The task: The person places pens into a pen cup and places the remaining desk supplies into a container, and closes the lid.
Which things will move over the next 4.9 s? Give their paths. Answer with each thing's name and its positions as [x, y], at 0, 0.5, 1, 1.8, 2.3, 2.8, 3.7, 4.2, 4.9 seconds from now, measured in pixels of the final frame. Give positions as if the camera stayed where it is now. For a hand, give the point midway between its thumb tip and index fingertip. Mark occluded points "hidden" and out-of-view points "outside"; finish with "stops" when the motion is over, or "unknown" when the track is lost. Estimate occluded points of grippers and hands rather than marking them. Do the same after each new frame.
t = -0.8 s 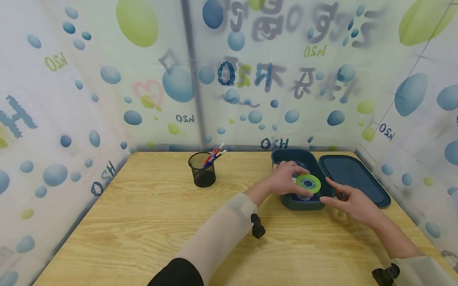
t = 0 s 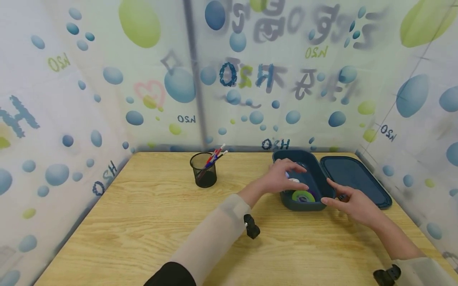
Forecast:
left hand: [303, 181] [281, 184] [281, 189] stops
right hand: [321, 190] [321, 190] [321, 190] [321, 190] [347, 191] [380, 208] [381, 210] [381, 208] [380, 202]

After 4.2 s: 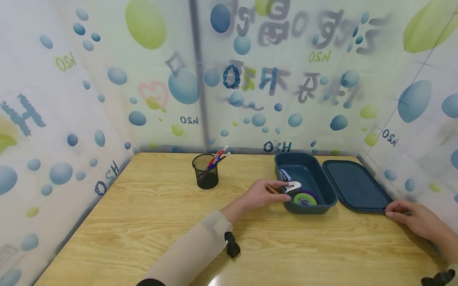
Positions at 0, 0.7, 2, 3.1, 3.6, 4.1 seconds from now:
dark blue container lid: [357, 186] [356, 183] [362, 180] [360, 182] [358, 180] [357, 170]
right hand: [383, 212] [381, 206] [393, 190] [396, 195] [393, 189] [388, 182]

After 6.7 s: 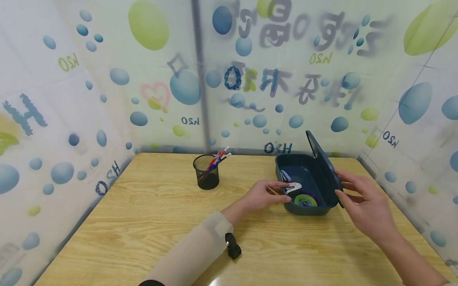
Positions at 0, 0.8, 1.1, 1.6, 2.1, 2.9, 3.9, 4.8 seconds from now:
dark blue container lid: [324, 165] [313, 167] [311, 170] [309, 173] [308, 175] [308, 181] [306, 180] [305, 180]
left hand: [285, 192] [289, 173] [289, 164] [292, 166] [289, 171] [285, 177] [283, 182] [281, 182]
right hand: [332, 183] [317, 188] [311, 190] [304, 196] [304, 198] [330, 196] [328, 191] [327, 190]

